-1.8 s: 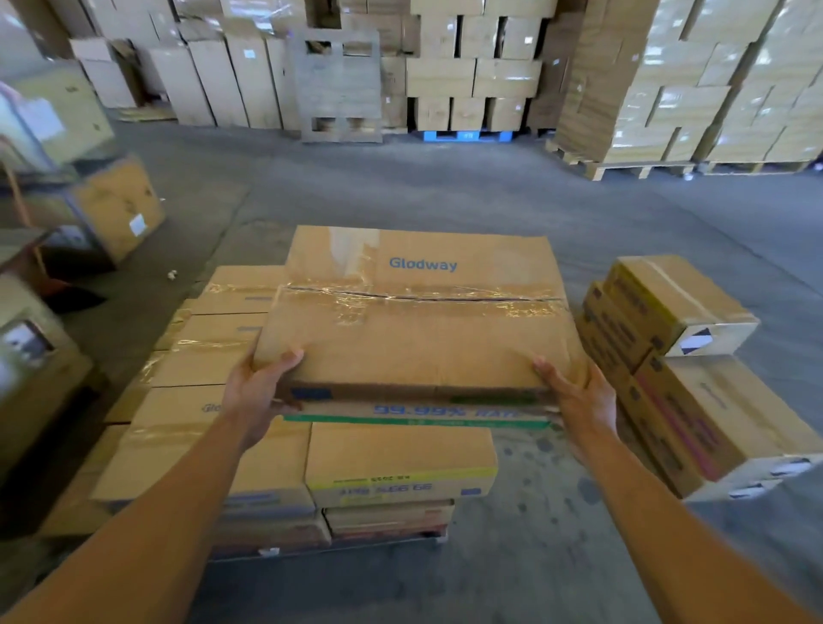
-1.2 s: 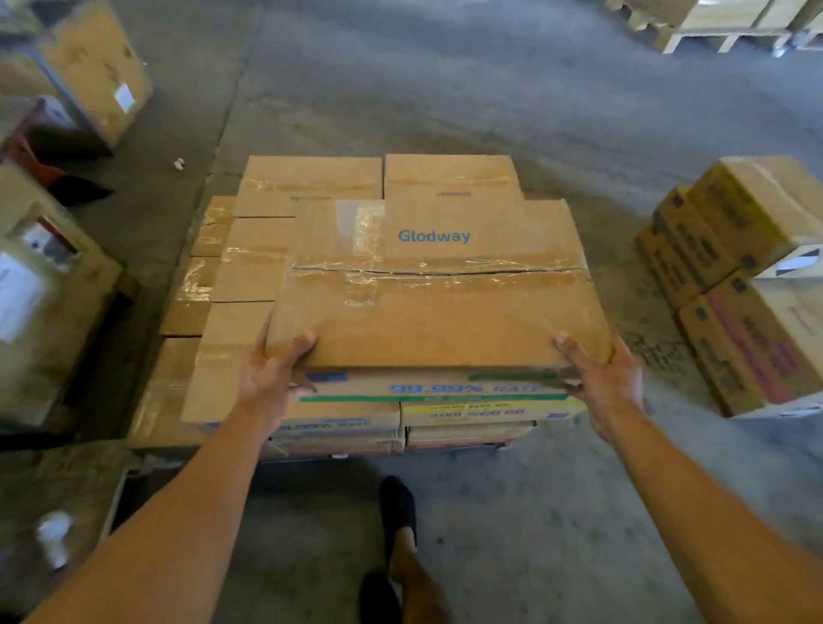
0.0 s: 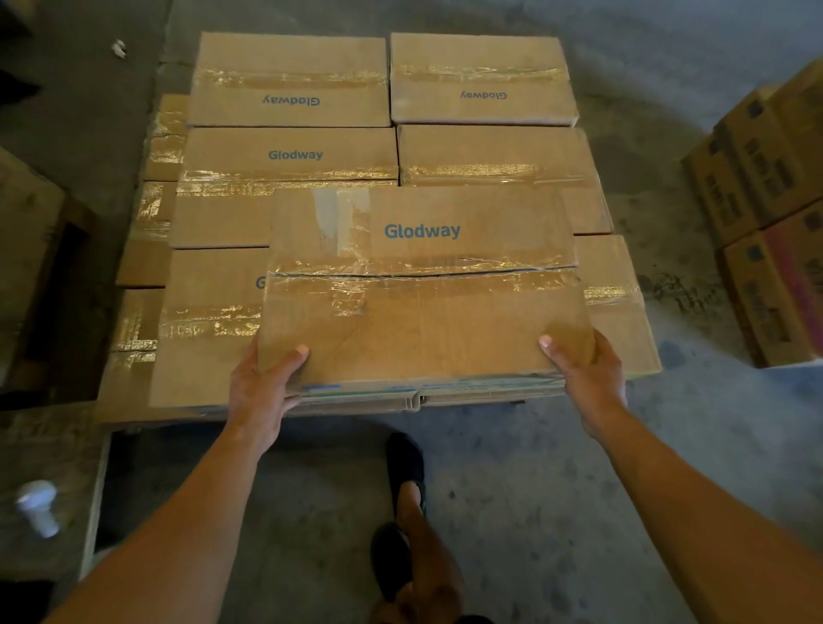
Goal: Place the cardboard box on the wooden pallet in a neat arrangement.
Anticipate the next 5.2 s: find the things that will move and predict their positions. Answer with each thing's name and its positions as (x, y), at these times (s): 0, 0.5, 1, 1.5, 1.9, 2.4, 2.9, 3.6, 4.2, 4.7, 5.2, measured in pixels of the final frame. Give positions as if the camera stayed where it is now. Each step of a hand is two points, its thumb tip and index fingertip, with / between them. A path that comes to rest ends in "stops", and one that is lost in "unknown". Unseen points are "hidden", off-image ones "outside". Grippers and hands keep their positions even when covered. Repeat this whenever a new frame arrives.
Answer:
Glodway cardboard box with green stripe: (424, 286) (488, 293) stops
cardboard box with yellow stripe and torn tape: (802, 116) (802, 116) (802, 116) (802, 116) (802, 116) (802, 116) (802, 116) outside outside outside outside
left hand: (306, 348)/(281, 327) (362, 308)/(318, 251) outside outside outside outside outside outside outside outside outside
right hand: (542, 337)/(578, 325) (711, 325)/(748, 311) outside outside outside outside outside outside outside outside outside

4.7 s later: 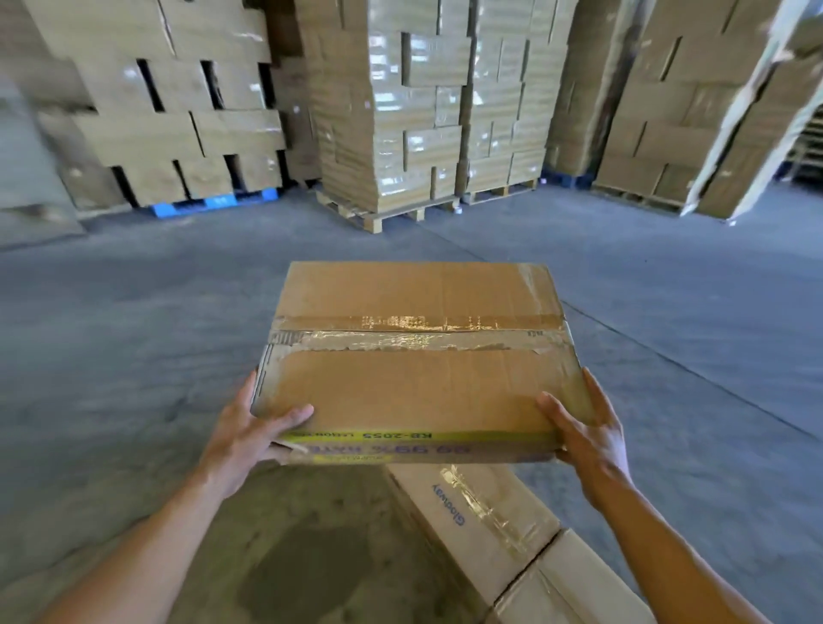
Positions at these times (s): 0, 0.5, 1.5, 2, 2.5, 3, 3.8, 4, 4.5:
cardboard box with yellow stripe and torn tape: (422, 354) outside hidden hidden hidden hidden hidden hidden hidden
left hand: (322, 419)/(287, 370) outside unknown
right hand: (542, 393)/(585, 365) outside/(619, 597) unknown

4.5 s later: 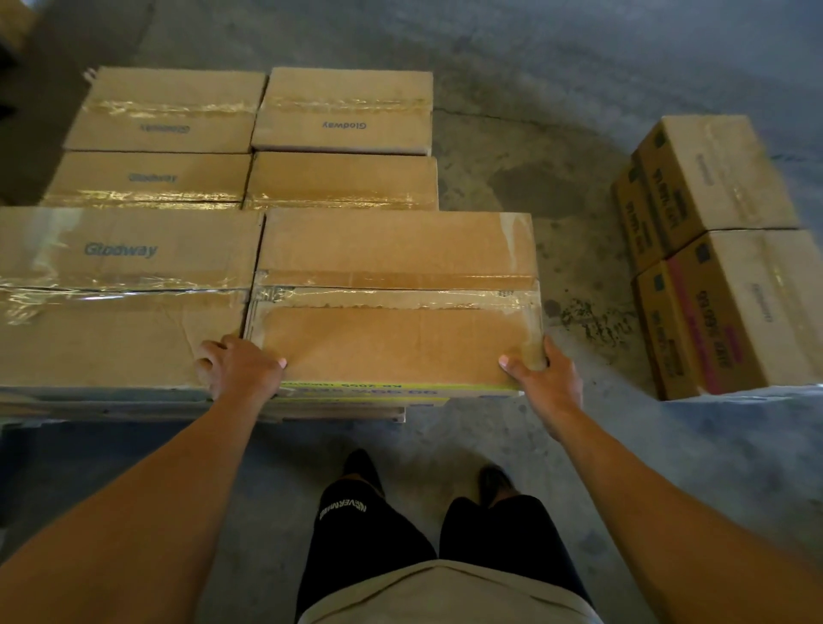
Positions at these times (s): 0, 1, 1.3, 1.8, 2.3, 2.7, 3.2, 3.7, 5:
cardboard box with yellow stripe and torn tape: (393, 302) (379, 263) stops
Glodway cardboard box with pink stripe: (752, 311) (752, 311) (752, 311) (752, 311) (752, 311) (763, 316) (765, 325) (805, 317) outside
left hand: (282, 357)/(231, 349) outside/(784, 133) outside outside (748, 252)/(748, 234) (742, 256)/(734, 232) (736, 260)/(727, 244) (779, 234)/(779, 233) outside
right hand: (502, 353)/(542, 334) outside outside outside (804, 330)/(816, 357) (763, 348)/(787, 375) (770, 359)/(807, 409) outside outside

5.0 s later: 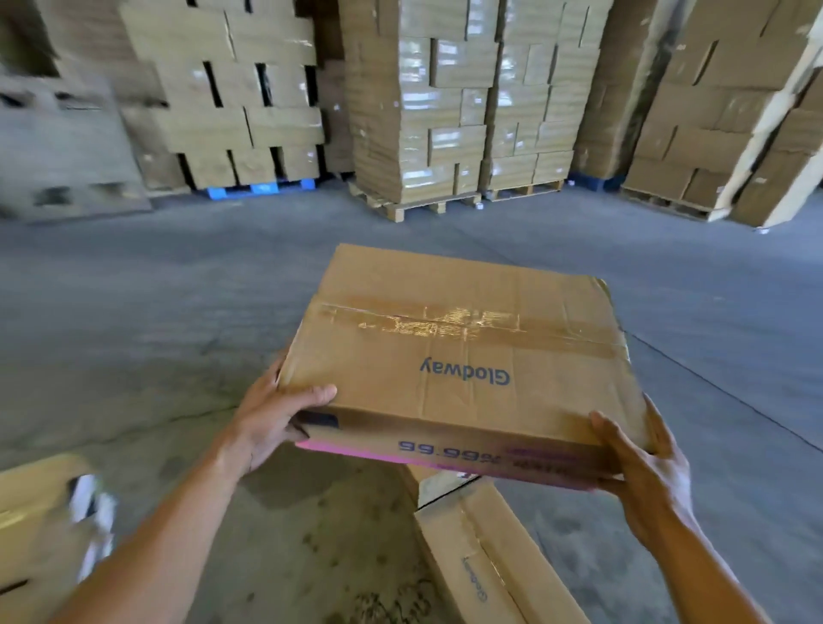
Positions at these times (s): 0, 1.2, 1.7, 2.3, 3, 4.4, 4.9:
Glodway cardboard box with pink stripe: (465, 360) hidden hidden outside outside hidden hidden
right hand: (595, 411)/(636, 385) outside outside outside outside unknown

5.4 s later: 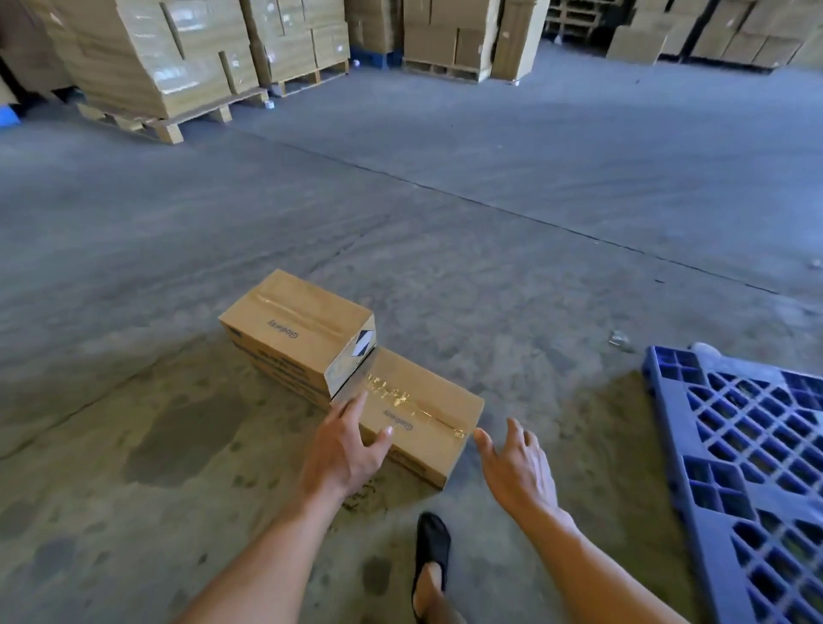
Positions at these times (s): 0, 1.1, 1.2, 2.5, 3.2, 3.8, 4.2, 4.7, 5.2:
Glodway cardboard box with brown stripe: (414, 412) (406, 398) (404, 400) (452, 292) (406, 132) (178, 265) outside outside outside
left hand: (392, 428)/(363, 392) (350, 416)/(336, 398) (353, 413)/(335, 398) (387, 298)/(380, 279) (322, 168)/(273, 147) outside unknown
right hand: (480, 424)/(507, 417) (431, 445)/(458, 451) (433, 448)/(461, 454) (511, 323)/(550, 322) (498, 168)/(531, 154) (344, 254)/(363, 210) (164, 449)/(220, 329) outside outside

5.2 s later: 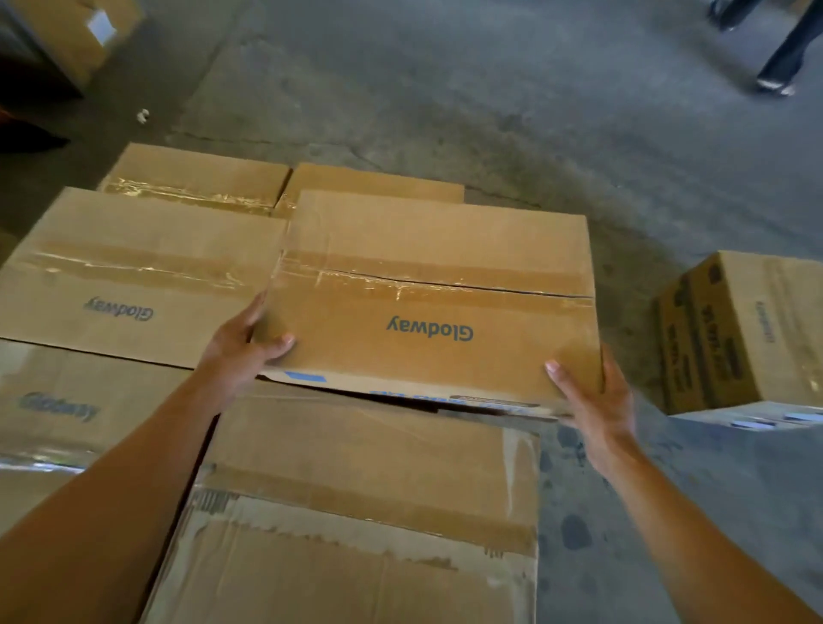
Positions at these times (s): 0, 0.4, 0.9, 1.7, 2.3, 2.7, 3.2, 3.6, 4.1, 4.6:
Glodway cardboard box with brown stripe: (431, 299) (395, 309) (392, 316) (394, 353) (394, 353) (394, 353) hidden hidden hidden hidden
left hand: (303, 339)/(275, 295) (280, 344)/(251, 306) (276, 360)/(251, 323) (383, 376)/(365, 332) outside outside outside outside (769, 270)/(765, 258) (741, 271)/(737, 252)
right hand: (545, 365)/(573, 340) (491, 377)/(525, 360) (483, 390)/(523, 370) (602, 415)/(657, 390) outside outside outside outside (817, 364)/outside (778, 381)/(792, 420)

